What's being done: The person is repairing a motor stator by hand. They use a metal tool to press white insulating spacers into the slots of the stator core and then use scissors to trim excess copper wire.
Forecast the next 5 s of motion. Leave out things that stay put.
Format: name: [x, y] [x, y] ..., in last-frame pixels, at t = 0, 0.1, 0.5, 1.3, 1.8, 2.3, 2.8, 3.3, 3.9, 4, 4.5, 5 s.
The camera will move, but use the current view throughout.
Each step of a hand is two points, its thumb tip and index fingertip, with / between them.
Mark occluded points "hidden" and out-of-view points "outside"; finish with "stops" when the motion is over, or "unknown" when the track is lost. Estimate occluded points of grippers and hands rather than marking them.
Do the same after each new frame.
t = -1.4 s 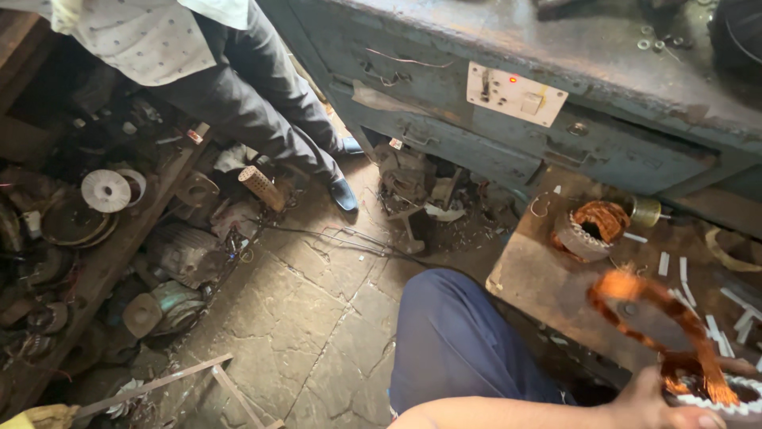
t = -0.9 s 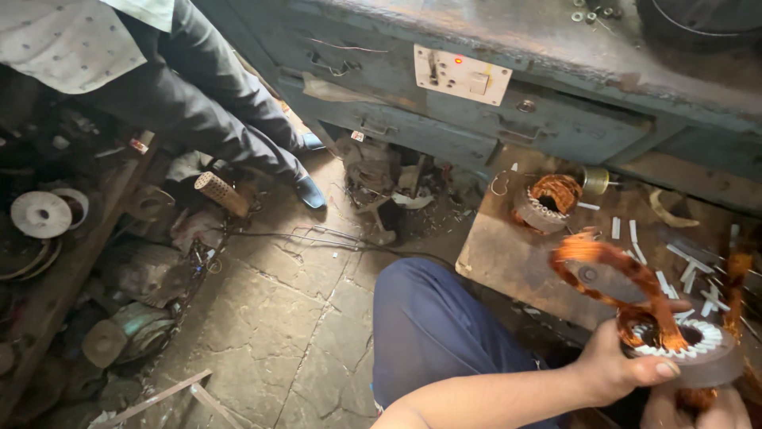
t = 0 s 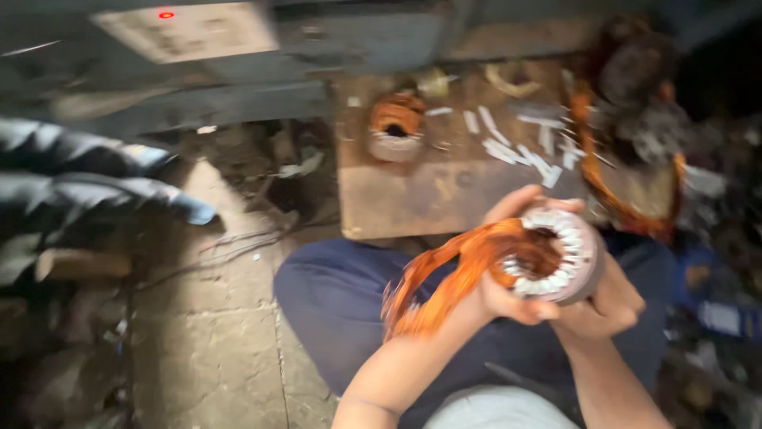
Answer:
motor stator with white slot liners and loose copper coils: [547, 255] [554, 269] [570, 282] [568, 276] [575, 267] [594, 282] [582, 277] [615, 282] [623, 311] [615, 311] [629, 374] outside
left hand: [546, 321]/[534, 190] [551, 337]/[539, 194] [560, 356]/[561, 202] [559, 335]/[545, 189] [577, 330]/[539, 192] [587, 346]/[570, 215] [587, 348]/[561, 200] [572, 338]/[508, 220] [572, 340]/[566, 307] [563, 337]/[564, 310] [570, 353]/[576, 348] [562, 386]/[576, 374]
right hand: [542, 259]/[571, 235] [538, 266]/[568, 237] [546, 287]/[581, 253] [540, 284]/[569, 257] [565, 275]/[578, 251] [582, 287]/[587, 265] [646, 309]/[589, 251] [635, 329]/[621, 280] [603, 354]/[616, 318] [587, 347]/[604, 316] [590, 422]/[619, 377] outside

